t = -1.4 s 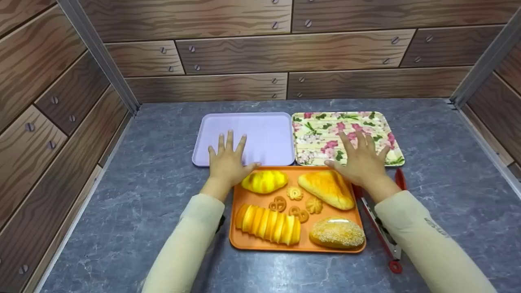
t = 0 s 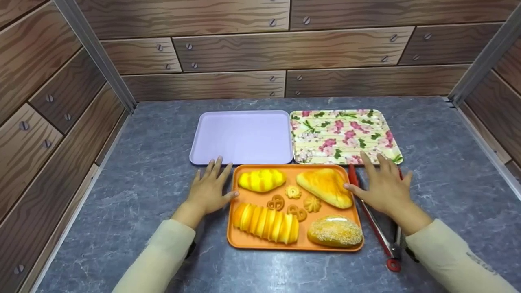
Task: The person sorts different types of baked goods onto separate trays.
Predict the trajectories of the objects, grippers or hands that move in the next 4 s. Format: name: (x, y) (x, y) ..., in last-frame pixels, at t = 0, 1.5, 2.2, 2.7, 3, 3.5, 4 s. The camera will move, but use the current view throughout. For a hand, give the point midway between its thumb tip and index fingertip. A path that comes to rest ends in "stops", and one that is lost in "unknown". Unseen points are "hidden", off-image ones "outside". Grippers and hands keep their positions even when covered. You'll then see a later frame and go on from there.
red and steel tongs: (370, 215) (370, 215) (369, 213) (370, 212) (376, 205) (382, 191) (385, 182)
left hand: (243, 180) (244, 192) unknown
right hand: (357, 171) (388, 203) (390, 208) (393, 207) (400, 201) (401, 182) (400, 170)

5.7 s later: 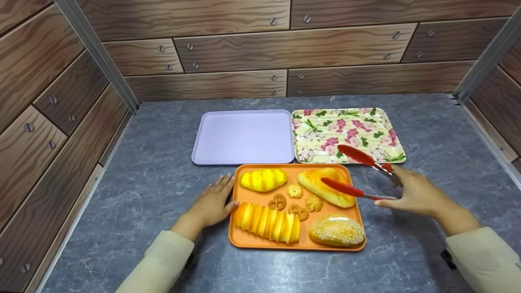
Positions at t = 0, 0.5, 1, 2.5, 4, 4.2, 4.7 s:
red and steel tongs: (374, 186) (372, 194) (372, 195) (382, 168) (396, 138) stops
triangular golden bread: (328, 186) (328, 186) (327, 186) (334, 152) (364, 124) stops
right hand: (384, 189) (382, 192) (381, 196) (391, 173) (403, 141) stops

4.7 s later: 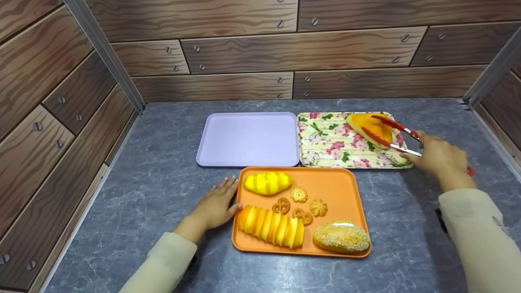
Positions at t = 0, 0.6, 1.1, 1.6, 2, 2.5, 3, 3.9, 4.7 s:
red and steel tongs: (403, 143) (401, 145) (399, 143) (391, 162) (385, 179) (384, 199) (384, 216) (385, 233) (387, 220)
oval sesame bread: (341, 237) (341, 237) (341, 237) (341, 237) (341, 237) (341, 237) (341, 237) (341, 235) (340, 217)
right hand: (409, 148) (410, 149) (410, 147) (403, 164) (393, 180) (393, 197) (394, 215) (393, 230) (394, 218)

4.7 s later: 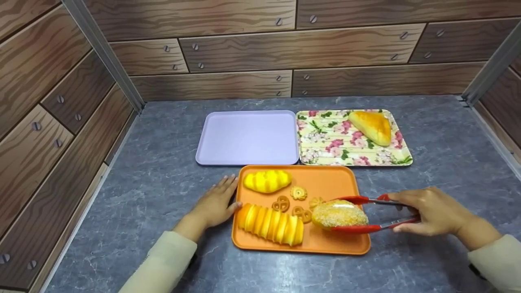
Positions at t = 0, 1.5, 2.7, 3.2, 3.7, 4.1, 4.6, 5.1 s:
red and steel tongs: (386, 217) (391, 158) (413, 160) (412, 160) (410, 160) (404, 158) (373, 160) (343, 173)
oval sesame bread: (339, 215) (356, 145) (379, 148) (378, 148) (373, 148) stops
right hand: (393, 215) (404, 163) (424, 165) (423, 164) (422, 164) (417, 161) (388, 162) (355, 171)

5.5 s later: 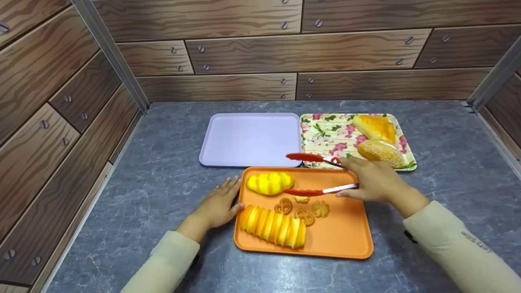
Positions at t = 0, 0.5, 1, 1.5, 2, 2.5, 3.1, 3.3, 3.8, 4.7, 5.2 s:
red and steel tongs: (332, 181) (319, 185) (314, 184) (316, 181) (331, 164) (352, 149) (360, 141) (361, 141) (359, 139) (358, 140) (354, 141)
small yellow striped roll: (270, 183) (270, 183) (270, 182) (271, 180) (290, 157) (312, 139) (326, 129) stops
right hand: (342, 180) (325, 183) (320, 184) (323, 183) (342, 167) (361, 153) (369, 144) (370, 143) (369, 142) (370, 143) (365, 144)

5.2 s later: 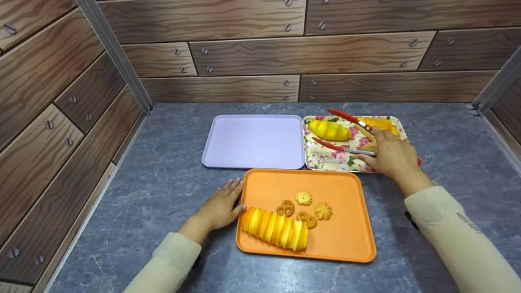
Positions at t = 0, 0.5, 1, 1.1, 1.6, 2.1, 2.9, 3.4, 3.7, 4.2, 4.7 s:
red and steel tongs: (357, 143) (340, 153) (332, 171) (331, 176) (320, 206) (317, 224) (316, 229) (317, 227) (324, 215) (344, 187) (364, 162)
long ridged orange loaf: (275, 229) (275, 229) (275, 229) (275, 229) (275, 229) (275, 229) (275, 227) (273, 227) (279, 213) (301, 182) (323, 157)
right hand: (368, 147) (354, 153) (343, 171) (342, 176) (331, 202) (327, 219) (325, 226) (324, 225) (333, 212) (354, 187) (372, 164)

